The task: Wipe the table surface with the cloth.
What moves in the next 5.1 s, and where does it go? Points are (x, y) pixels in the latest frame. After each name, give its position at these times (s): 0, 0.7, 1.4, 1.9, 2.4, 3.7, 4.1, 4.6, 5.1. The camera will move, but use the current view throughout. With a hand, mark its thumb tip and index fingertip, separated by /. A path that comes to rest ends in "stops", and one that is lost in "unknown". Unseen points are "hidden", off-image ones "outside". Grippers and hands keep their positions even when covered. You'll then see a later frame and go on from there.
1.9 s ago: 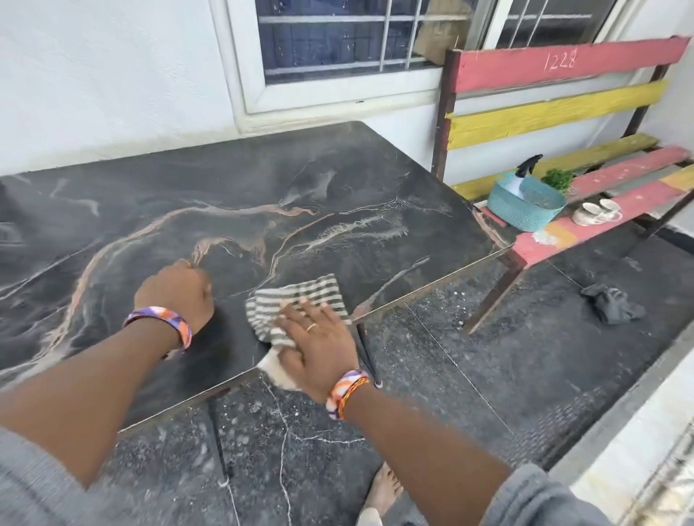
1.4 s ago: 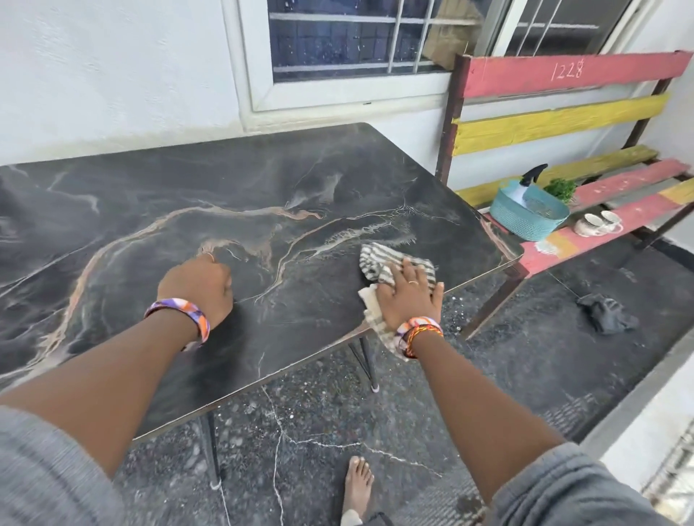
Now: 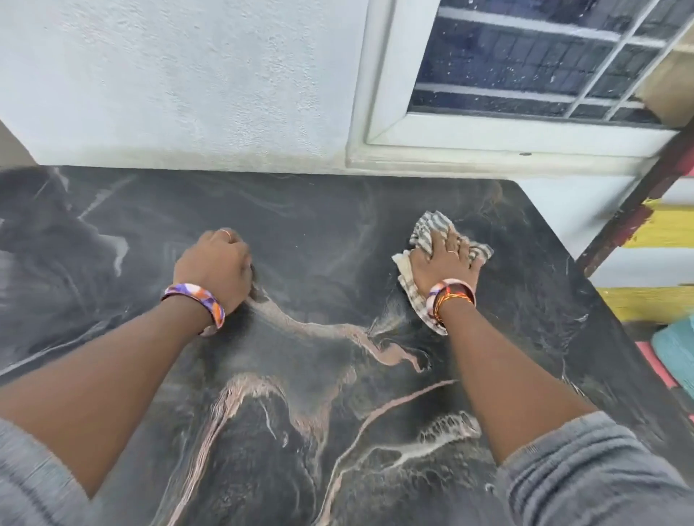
striped checked cloth: (434, 255) (387, 221) (154, 207) (428, 252) (187, 367) outside outside outside outside
left hand: (239, 261)/(239, 262) (201, 228)/(203, 232) (112, 215)/(117, 224) (177, 236)/(179, 240) (88, 335)/(99, 325) outside outside outside outside
right hand: (419, 250)/(438, 229) (372, 217)/(379, 198) (144, 210)/(136, 184) (414, 246)/(436, 233) (180, 388)/(175, 339) outside outside outside outside

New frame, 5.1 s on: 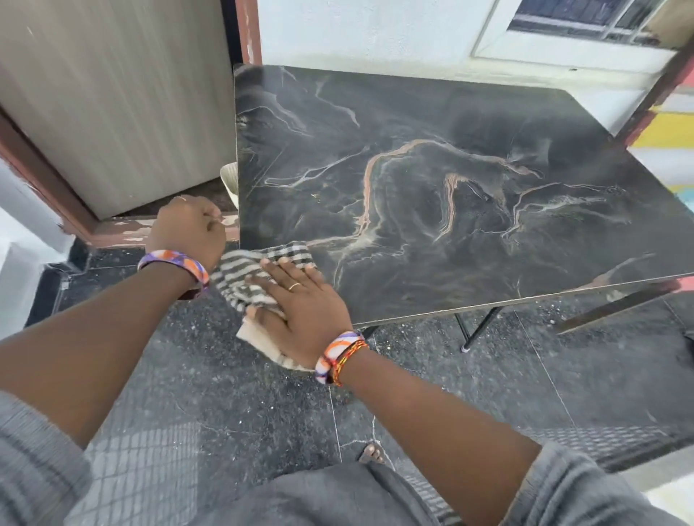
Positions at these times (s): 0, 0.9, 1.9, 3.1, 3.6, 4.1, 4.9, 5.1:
striped checked cloth: (258, 291) (435, 151) (249, 78) (347, 149) (244, 210) (272, 315) (538, 275) (614, 270)
left hand: (210, 219)/(218, 215) (337, 134)/(337, 132) (227, 95)/(227, 98) (226, 167)/(224, 156) (197, 204)/(211, 202) (232, 271)/(249, 277) (519, 231)/(517, 231) (572, 224)/(565, 226)
right hand: (256, 307)/(250, 274) (419, 148)/(436, 137) (241, 75)/(239, 61) (331, 151)/(341, 133) (231, 228)/(224, 209) (266, 340)/(234, 318) (553, 301)/(530, 265) (628, 294)/(611, 252)

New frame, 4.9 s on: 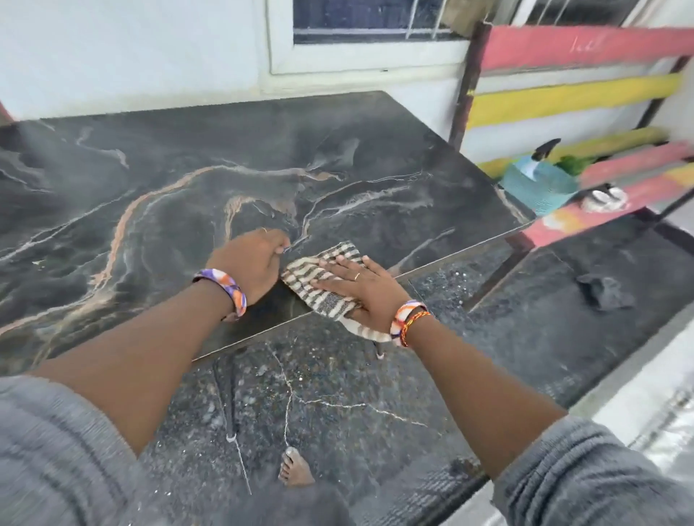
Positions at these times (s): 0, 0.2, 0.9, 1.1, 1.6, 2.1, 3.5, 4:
striped checked cloth: (325, 284) (414, 256) (509, 208) (500, 204) (414, 134) (373, 100) (403, 235) (528, 254)
left hand: (270, 246)/(283, 245) (334, 225)/(344, 226) (388, 167)/(398, 171) (393, 152)/(402, 155) (379, 114)/(383, 112) (360, 112)/(360, 109) (376, 221)/(381, 223) (479, 215)/(490, 225)
right hand: (349, 307)/(313, 276) (433, 277)/(407, 240) (494, 207)/(506, 196) (500, 188)/(511, 191) (416, 114)/(418, 123) (374, 99)/(368, 91) (394, 240)/(382, 225) (531, 230)/(529, 243)

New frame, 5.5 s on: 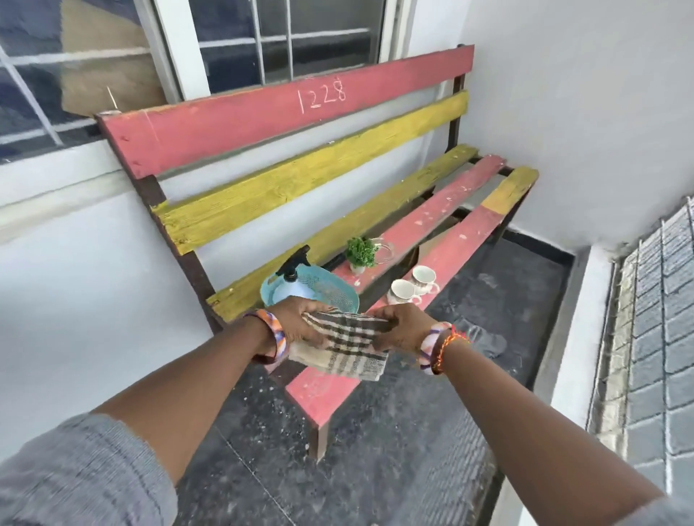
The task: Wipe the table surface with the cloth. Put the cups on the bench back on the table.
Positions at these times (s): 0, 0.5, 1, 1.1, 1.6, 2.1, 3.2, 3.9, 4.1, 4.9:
striped checked cloth: (342, 343) (338, 298) (327, 324) (327, 321) (331, 326) (323, 314) stops
white ceramic cup: (401, 293) (401, 293) (401, 293) (401, 293) (401, 293) (401, 293) (318, 403) outside outside hidden
white ceramic cup: (423, 280) (423, 280) (423, 280) (423, 280) (423, 280) (423, 280) (344, 376) outside outside hidden
left hand: (326, 345)/(331, 310) (330, 287)/(320, 295) (314, 324)/(309, 327) (312, 321)/(309, 322) (315, 318)/(315, 326) (403, 274)/(388, 273) (310, 402)/(292, 390) outside outside unknown
right hand: (370, 348)/(361, 330) (355, 284)/(355, 278) (335, 308)/(331, 308) (336, 310)/(330, 309) (338, 303)/(336, 312) (415, 273)/(396, 260) (357, 385)/(327, 374) outside outside unknown

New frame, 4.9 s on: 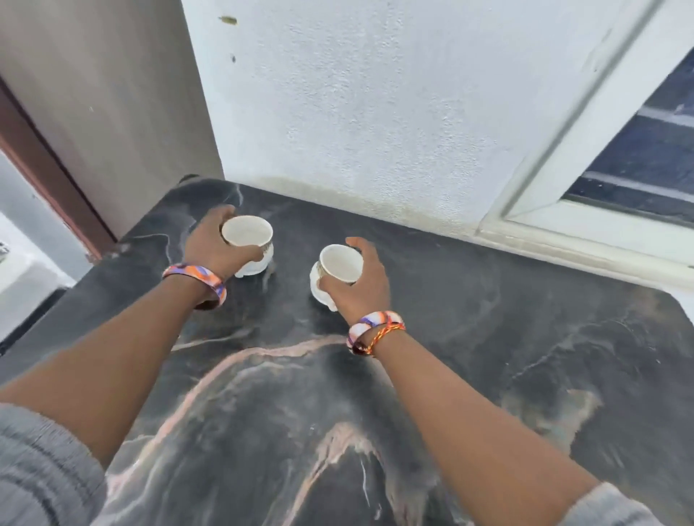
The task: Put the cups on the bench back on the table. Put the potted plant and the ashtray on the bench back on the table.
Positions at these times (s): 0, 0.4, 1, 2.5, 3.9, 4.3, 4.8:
white ceramic cup: (248, 244) (232, 189) (236, 177) hidden hidden hidden hidden
white ceramic cup: (337, 273) (297, 207) (292, 189) hidden hidden hidden hidden
left hand: (271, 246)/(236, 208) (255, 190)/(227, 174) (258, 181)/(222, 161) outside outside outside outside
right hand: (319, 272)/(343, 239) (283, 209)/(319, 192) (276, 183)/(324, 179) outside outside outside outside

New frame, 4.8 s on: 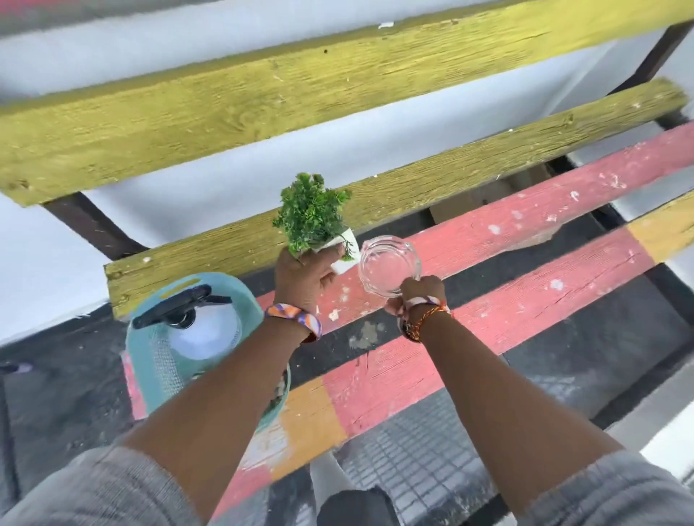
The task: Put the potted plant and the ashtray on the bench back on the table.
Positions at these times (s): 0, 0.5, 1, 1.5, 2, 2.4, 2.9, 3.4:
small green plant in white pot: (316, 222) outside hidden hidden hidden outside outside outside
clear glass ashtray: (389, 266) (87, 324) outside outside outside outside outside outside
left hand: (346, 249)/(343, 242) outside unknown
right hand: (402, 286)/(403, 287) (72, 353)/(118, 346) unknown

